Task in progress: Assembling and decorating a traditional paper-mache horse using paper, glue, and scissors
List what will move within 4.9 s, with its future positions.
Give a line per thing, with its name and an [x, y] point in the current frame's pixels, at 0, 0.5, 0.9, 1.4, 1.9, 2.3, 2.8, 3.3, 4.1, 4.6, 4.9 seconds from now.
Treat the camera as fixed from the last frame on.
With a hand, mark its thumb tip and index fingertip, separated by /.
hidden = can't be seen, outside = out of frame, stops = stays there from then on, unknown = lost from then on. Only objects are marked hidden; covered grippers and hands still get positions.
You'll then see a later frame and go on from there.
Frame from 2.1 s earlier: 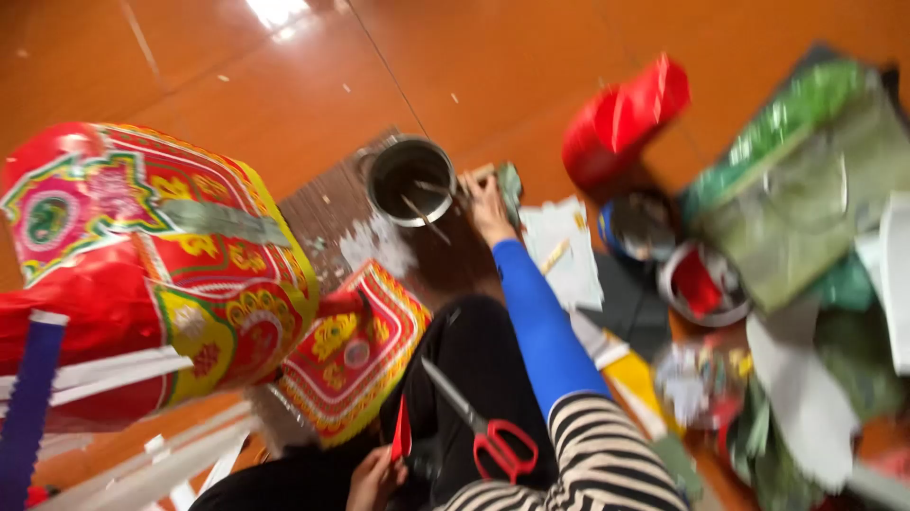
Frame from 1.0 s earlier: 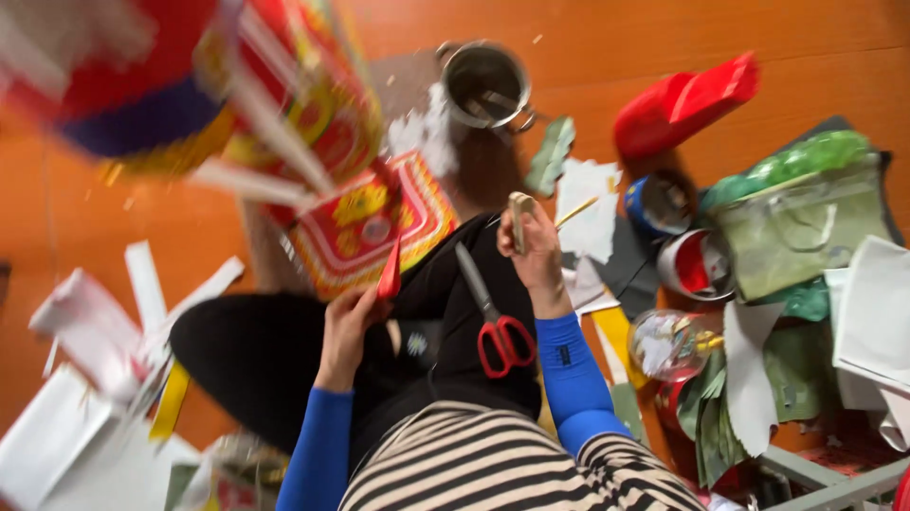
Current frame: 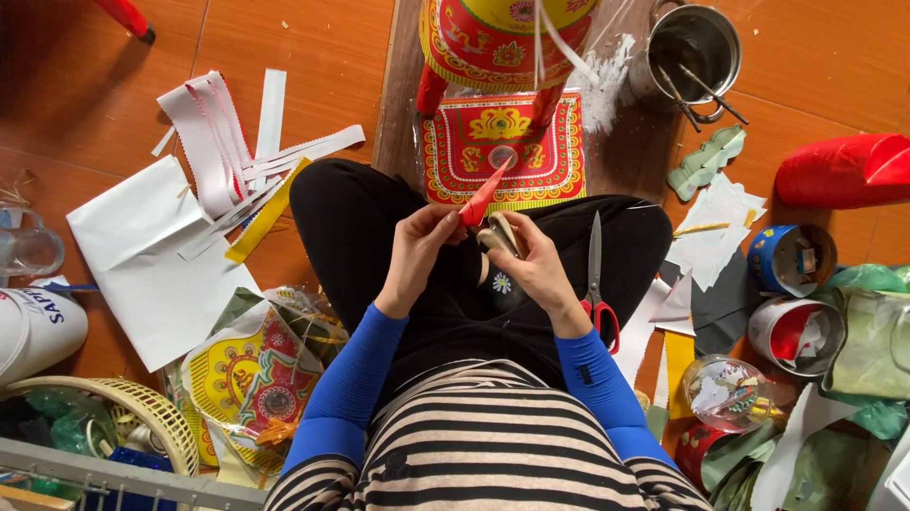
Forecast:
folded red paper cone: [481, 199] [480, 202] [484, 205] [513, 240] [518, 197] [487, 168] [477, 165] stops
small cream stapler: [499, 236] [508, 238] [503, 234] [493, 256] [549, 218] [724, 306] hidden hidden [583, 254] [542, 257] [533, 256]
red triangular paper piece: [675, 304] [675, 304] [675, 304] [675, 304] [675, 304] [677, 303] [678, 302] [677, 294] [548, 241] [504, 241] [501, 238]
left hand: [457, 214]/[463, 214] [456, 217]/[461, 217] [461, 219]/[464, 218] [474, 238]/[484, 225] [486, 200]/[502, 195] [471, 191]/[469, 187] [455, 190]/[457, 176] [467, 197]/[468, 193] [555, 255]/[558, 221] [493, 222]/[502, 214] [505, 230]/[506, 218]
right hand: [482, 254]/[493, 214] [482, 256]/[504, 220] [510, 236]/[494, 209] [489, 258]/[490, 248] [554, 223]/[558, 202] [758, 286]/[751, 281] [684, 331]/[688, 321] [672, 294]/[681, 299] [556, 237]/[559, 241] [516, 249]/[514, 249] [508, 247]/[510, 245]

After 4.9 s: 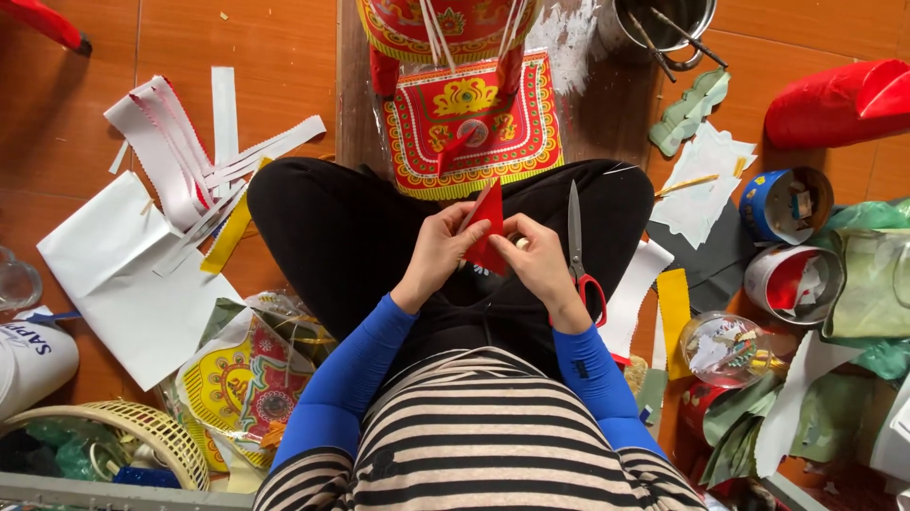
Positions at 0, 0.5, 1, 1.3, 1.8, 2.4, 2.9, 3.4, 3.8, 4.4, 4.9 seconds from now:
small cream stapler: [520, 244] [534, 234] [530, 231] [530, 231] [530, 231] [527, 235] [534, 235] [537, 258] [541, 261] [521, 243] [524, 239]
red triangular paper piece: [486, 227] [478, 257] [473, 260] [474, 260] [473, 258] [467, 262] [467, 239] [464, 262] [474, 265] [485, 236] [485, 242]
left hand: [488, 221]/[488, 207] [483, 244]/[494, 218] [478, 246]/[483, 238] [481, 244]/[484, 241] [481, 244]/[482, 240] [478, 239]/[480, 241] [472, 237]/[467, 235] [447, 269]/[463, 259] [449, 291]/[470, 281] [482, 246]/[486, 260] [483, 240]/[485, 265]
right hand: [493, 238]/[495, 234] [499, 230]/[502, 224] [495, 232]/[501, 228] [493, 226]/[498, 222] [497, 224]/[500, 222] [492, 236]/[496, 228] [500, 224]/[505, 220] [509, 250]/[509, 248] [511, 258]/[509, 260] [488, 243]/[485, 236] [492, 228]/[497, 236]

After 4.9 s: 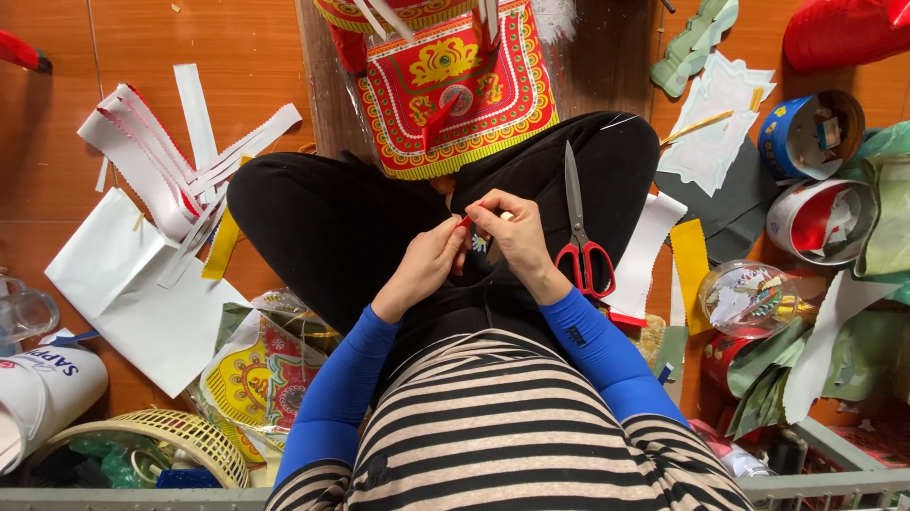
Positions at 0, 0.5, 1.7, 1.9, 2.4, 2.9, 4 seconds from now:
small cream stapler: [505, 219] [488, 225] hidden hidden [499, 250] [501, 261] [502, 229]
red triangular paper piece: [465, 226] [464, 228] [450, 192] [454, 192] [468, 204] [467, 230] [479, 184]
left hand: [461, 225]/[467, 250] [459, 231]/[465, 246] [437, 203]/[432, 186] [447, 210]/[431, 179] [453, 220]/[448, 211] [451, 228]/[458, 233] [460, 214]/[469, 214]
right hand: [470, 211]/[476, 219] [455, 223]/[456, 222] [464, 220]/[463, 207] [472, 215]/[448, 208] [484, 204]/[486, 203] [480, 231]/[480, 230] [468, 218]/[477, 209]

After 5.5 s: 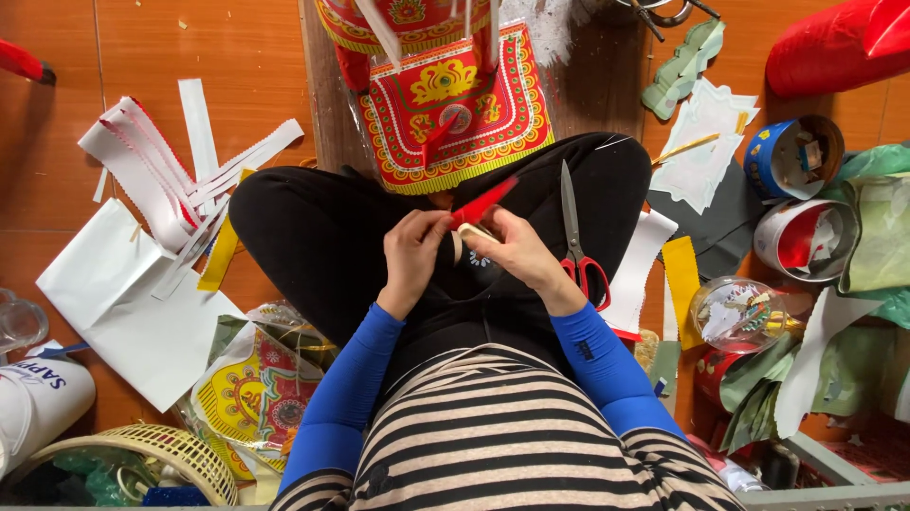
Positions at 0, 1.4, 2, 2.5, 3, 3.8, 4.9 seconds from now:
small cream stapler: [476, 236] hidden hidden [628, 106] stops
red triangular paper piece: [482, 204] [446, 205] [469, 212] [503, 196] [499, 249] [476, 254] [475, 231]
left hand: [450, 218]/[450, 214] [441, 209]/[452, 201] [456, 219]/[465, 208] [486, 202]/[485, 200] [499, 252]/[506, 256] [471, 256]/[476, 261] [466, 240]/[475, 238]
right hand: [464, 240]/[469, 218] [585, 78]/[589, 65] [596, 15]/outside [553, 182]/[535, 155] [536, 250]/[533, 252] [572, 275]/[571, 279] [759, 306]/[751, 308]

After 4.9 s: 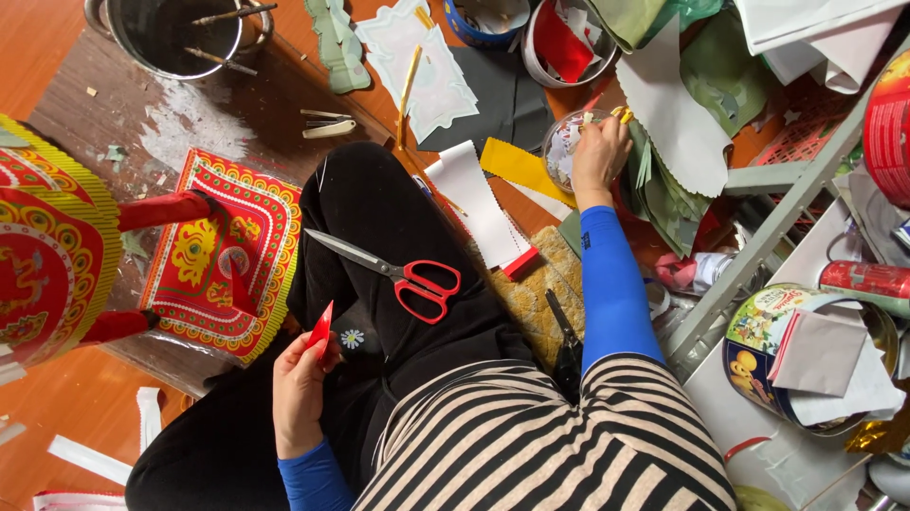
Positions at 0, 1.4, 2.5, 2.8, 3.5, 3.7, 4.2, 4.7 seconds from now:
red triangular paper piece: [321, 331] [295, 306] [305, 303] [301, 309] [311, 296] [314, 292] [326, 284] [315, 303]
small gold foil trim: [621, 115] [310, 278] [312, 332] [311, 320] [308, 297] [310, 299] [314, 304] [318, 308]
left hand: [321, 345]/[328, 334] [302, 326]/[305, 309] [305, 319]/[295, 306] [306, 318]/[300, 305] [308, 311]/[311, 309] [318, 307]/[321, 304] [329, 306]/[330, 301] [313, 324]/[309, 312]
right hand: [585, 126]/[584, 132] [322, 286]/[318, 280] [323, 325]/[320, 330] [306, 307]/[313, 304] [314, 296]/[306, 264] [316, 301]/[289, 242] [330, 295]/[294, 239] [319, 259]/[288, 218]

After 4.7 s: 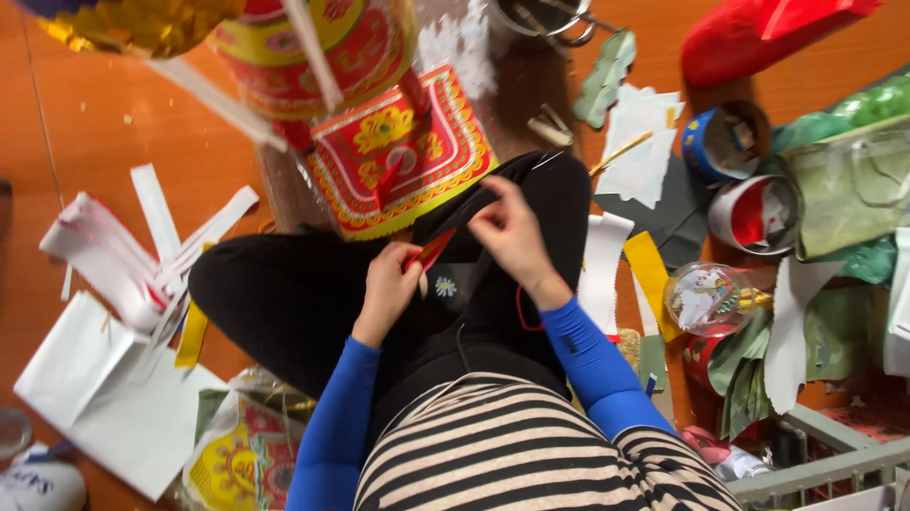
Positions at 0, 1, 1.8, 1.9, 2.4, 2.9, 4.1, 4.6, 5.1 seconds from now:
red triangular paper piece: [432, 251] [378, 183] [415, 184] [433, 189] [446, 255] [430, 302] [429, 315] [395, 230] [397, 244]
small gold foil trim: [431, 257] hidden hidden hidden hidden hidden [432, 334] hidden hidden
left hand: [417, 265]/[422, 254] [399, 203]/[391, 186] [413, 201]/[410, 184] [425, 210]/[426, 197] [437, 254]/[439, 239] [420, 295]/[426, 303] [420, 321]/[430, 328] [389, 246]/[393, 243] [398, 257]/[406, 257]
right hand: [477, 225]/[485, 180] [508, 75]/[509, 44] [473, 116]/[480, 79] [457, 169]/[463, 118] [470, 246]/[472, 197] [457, 323]/[443, 314] [474, 336]/[467, 341] [535, 107]/[530, 78] [515, 59]/[527, 29]

